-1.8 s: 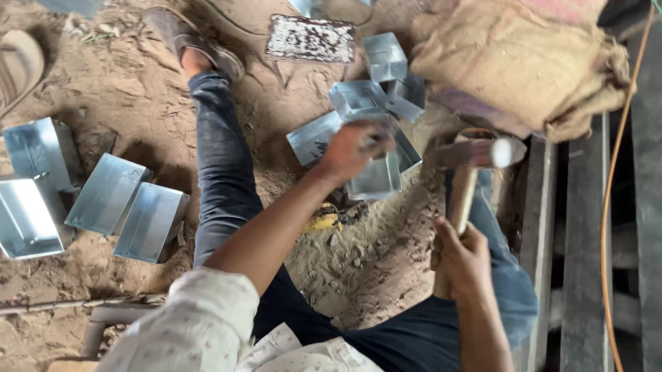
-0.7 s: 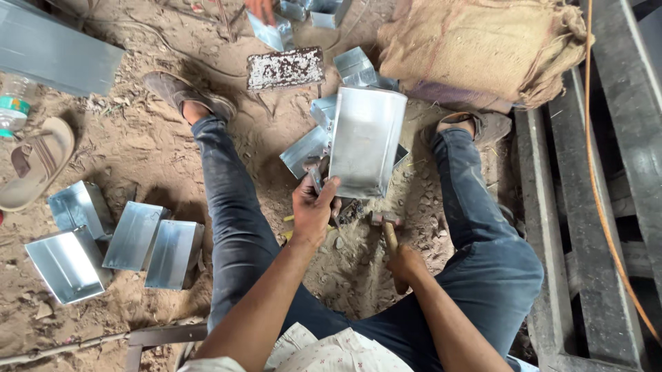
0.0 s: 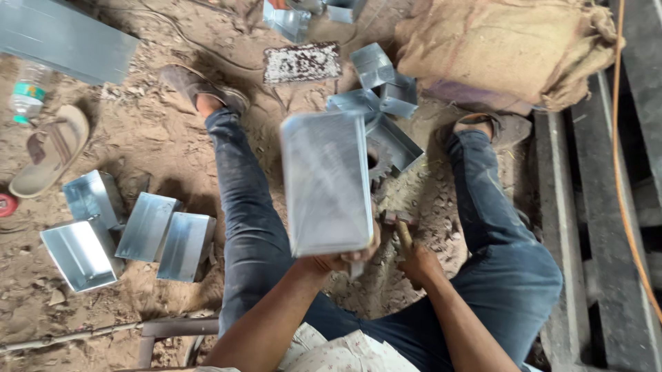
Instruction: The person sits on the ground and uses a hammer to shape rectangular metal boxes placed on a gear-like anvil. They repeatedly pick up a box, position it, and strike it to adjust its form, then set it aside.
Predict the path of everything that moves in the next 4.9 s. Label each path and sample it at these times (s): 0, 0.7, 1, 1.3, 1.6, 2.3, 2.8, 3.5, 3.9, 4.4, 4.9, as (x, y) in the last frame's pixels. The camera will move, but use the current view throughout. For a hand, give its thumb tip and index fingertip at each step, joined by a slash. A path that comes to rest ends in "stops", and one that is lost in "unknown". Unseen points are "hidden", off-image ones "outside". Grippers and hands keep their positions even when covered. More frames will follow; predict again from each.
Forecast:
wooden-handled hammer: (405, 238) (406, 236) (406, 237) (406, 238) (405, 237) (429, 210) (463, 197) (468, 198) (544, 198) (499, 180) (456, 163)
rectangular sheet-metal box: (327, 184) (342, 204) (352, 180) (366, 152) (368, 150) (374, 157) stops
steel chisel: (357, 266) (347, 204) (343, 181) (340, 165) (344, 167) (345, 163) (379, 118) (374, 125) (378, 127) stops
left hand: (346, 213)/(366, 219) (330, 205)/(344, 202) (344, 204)/(351, 200) (347, 176)/(342, 180) (357, 173)/(344, 172) (345, 148)/(341, 133) (387, 131)/(378, 115) (382, 140)/(375, 123) (385, 146)/(377, 130) stops
right hand: (399, 266)/(414, 247) (397, 260)/(415, 249) (399, 261)/(415, 251) (397, 261)/(413, 250) (396, 261)/(412, 247) (416, 232)/(418, 231) (449, 221)/(441, 234) (455, 223)/(443, 228) (513, 229)/(488, 231) (443, 172)/(456, 187) (457, 202)/(455, 222)

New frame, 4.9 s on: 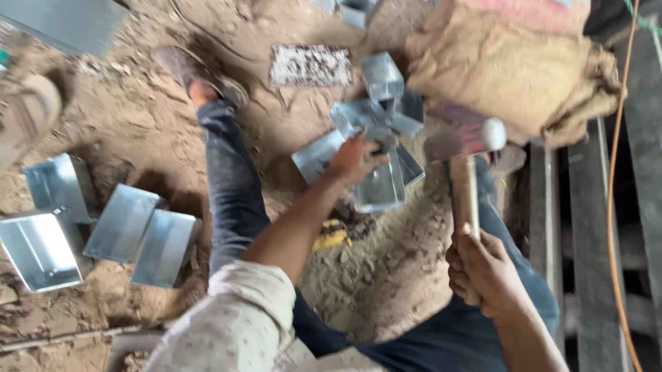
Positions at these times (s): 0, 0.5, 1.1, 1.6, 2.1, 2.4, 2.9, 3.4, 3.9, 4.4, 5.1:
wooden-handled hammer: (464, 191) (528, 180) (635, 161) (535, 184) (570, 96) (420, 191) (469, 231) (484, 238) (490, 239) (446, 235) (475, 174)
rectangular sheet-metal box: (379, 176) (379, 176) (379, 176) (379, 176) (379, 176) (379, 176) (379, 176) (373, 167) (361, 162) (366, 182) (373, 177)
steel chisel: (381, 146) (378, 143) (380, 147) (378, 135) (375, 146) (368, 147) (365, 245) (341, 293) stops
left hand: (388, 162)/(378, 147) (388, 161)/(383, 146) (385, 165)/(382, 151) (383, 156)/(376, 145) (385, 163)/(378, 148) (378, 161)/(372, 147) (378, 259)/(373, 254) (377, 139)/(376, 130) (339, 131)/(330, 129) (332, 183)/(326, 164) (333, 185)/(333, 162)
right hand: (462, 231)/(458, 250) outside (421, 180)/(421, 196) (508, 246)/(500, 254) (506, 177)/(476, 203) (422, 230)/(416, 245) (435, 250)/(439, 257) (439, 258)/(444, 262) (445, 258)/(451, 261) (415, 269)/(418, 274) (454, 204)/(436, 213)

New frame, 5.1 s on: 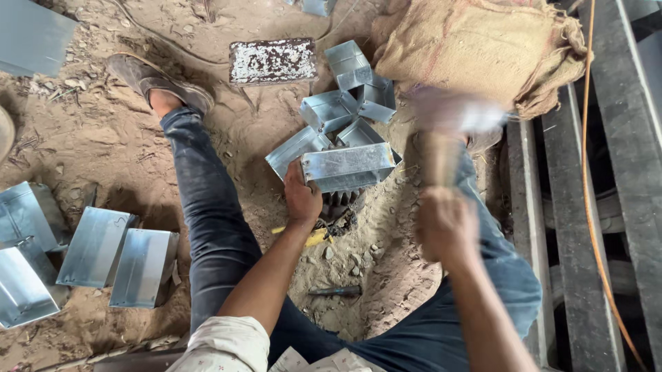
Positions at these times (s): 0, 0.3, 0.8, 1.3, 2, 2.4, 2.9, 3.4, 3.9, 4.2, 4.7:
wooden-handled hammer: (443, 155) (471, 138) (440, 146) (450, 145) (365, 168) (369, 170) (400, 170) (406, 228) (394, 228) (403, 223) (411, 173)
rectangular sheet-metal box: (348, 167) (347, 163) (346, 163) (347, 163) (346, 164) (345, 162) (342, 166) (332, 174) (331, 174) (326, 169) (332, 175)
left hand: (308, 180)/(306, 156) (312, 177)/(310, 155) (312, 172)/(308, 153) (313, 176)/(300, 152) (312, 176)/(299, 152) (310, 176)/(297, 152) (307, 176)/(296, 154) (296, 184)/(287, 172) (293, 185)/(284, 171) (288, 180)/(278, 163) (294, 186)/(285, 162)
right hand: (425, 188)/(409, 199) (465, 183)/(450, 200) (444, 182)/(432, 204) (451, 180)/(438, 200) (363, 193)/(364, 213) (366, 193)/(365, 208) (396, 191)/(395, 209) (398, 240)/(397, 253) (388, 238)/(386, 251) (403, 241)/(395, 254) (415, 194)/(403, 216)

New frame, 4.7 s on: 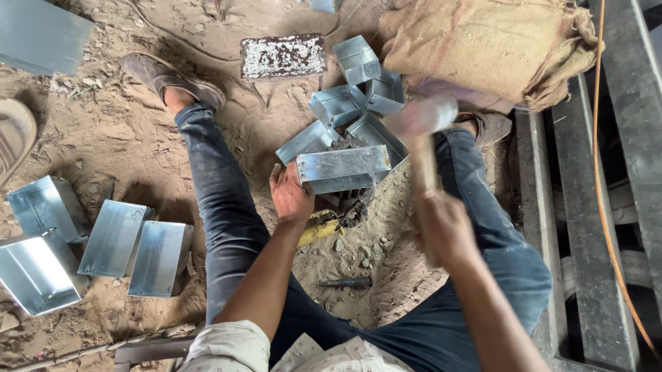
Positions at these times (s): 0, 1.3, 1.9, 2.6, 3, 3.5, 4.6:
wooden-handled hammer: (424, 165) (375, 174) (415, 184) (471, 211) (458, 205) (429, 187) (427, 206)
rectangular sheet-metal box: (343, 169) (391, 164) (382, 159) (370, 137) (371, 140) (367, 147) (369, 141)
left hand: (307, 182)/(297, 158) (346, 166)/(338, 146) (341, 161)/(339, 145) (326, 126)/(319, 106) (377, 123)/(378, 113) (368, 123)/(374, 120) (361, 123)/(376, 111)
right hand: (428, 186)/(416, 209) (380, 191)/(377, 212) (413, 209)/(408, 224) (450, 232)/(446, 240) (455, 224)/(437, 232) (432, 202)/(430, 224) (424, 214)/(417, 235)

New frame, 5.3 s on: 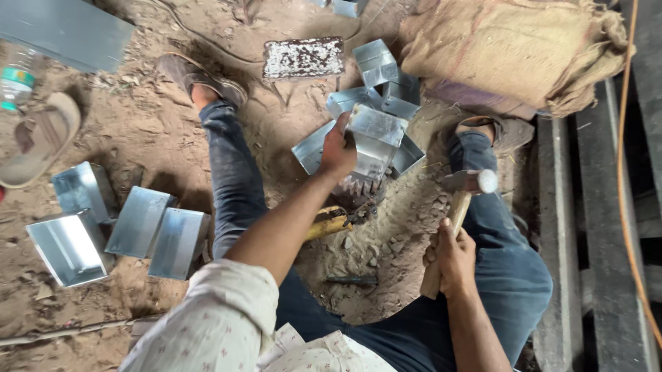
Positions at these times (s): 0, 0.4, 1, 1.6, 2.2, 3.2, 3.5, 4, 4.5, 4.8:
wooden-handled hammer: (457, 214) (446, 192) (417, 143) (382, 145) (422, 168) (422, 176) (419, 178) (444, 187) (427, 189) (441, 176)
rectangular sheet-metal box: (373, 142) (382, 141) (387, 143) (387, 136) (383, 140) (352, 145) (355, 149) (350, 144) (355, 155) (358, 150)
left hand: (351, 132)/(349, 108) (357, 151)/(350, 127) (365, 158)/(354, 130) (367, 150)/(356, 125) (357, 149)/(349, 125) (364, 144)/(373, 137) (366, 146)/(376, 136) (376, 148)/(367, 103) (375, 135)/(368, 130) (369, 126)/(362, 127)
right hand: (447, 219)/(441, 231) (445, 210)/(431, 226) (416, 168)/(413, 193) (385, 157)/(385, 179) (418, 190)/(414, 203) (421, 178)/(414, 202) (418, 179)/(412, 200) (440, 188)/(431, 210) (425, 192)/(418, 215) (437, 187)/(426, 204)

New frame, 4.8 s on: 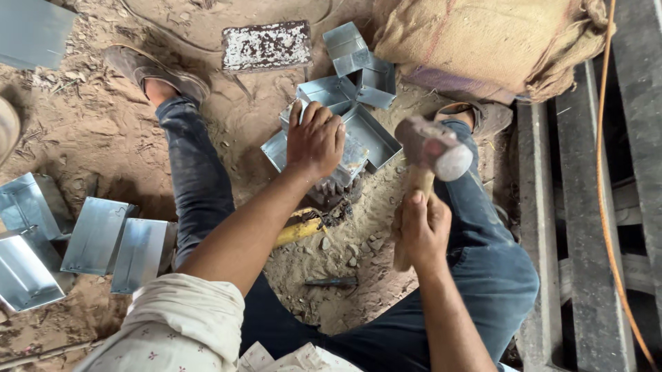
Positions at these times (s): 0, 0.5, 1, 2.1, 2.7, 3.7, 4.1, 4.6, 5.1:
wooden-handled hammer: (420, 181) (386, 185) (390, 206) (384, 225) (384, 285) stops
rectangular sheet-metal box: (333, 153) (332, 155) (332, 157) (333, 158) (368, 177) (331, 178) (328, 181) (329, 180) (333, 201)
left hand: (343, 127)/(337, 128) (341, 126)/(336, 126) (343, 128)/(337, 127) (315, 115)/(311, 141) (319, 195)/(313, 155) (293, 199)/(319, 195) (289, 194)/(323, 198) (293, 192)/(321, 196) (304, 216)/(316, 214)
right hand: (415, 194)/(405, 212) (383, 186)/(380, 207) (384, 207)/(379, 224) (381, 239)/(393, 235) (394, 224)/(373, 189) (396, 223)/(356, 184) (396, 224)/(355, 184) (403, 213)/(360, 183) (372, 224)/(357, 214)

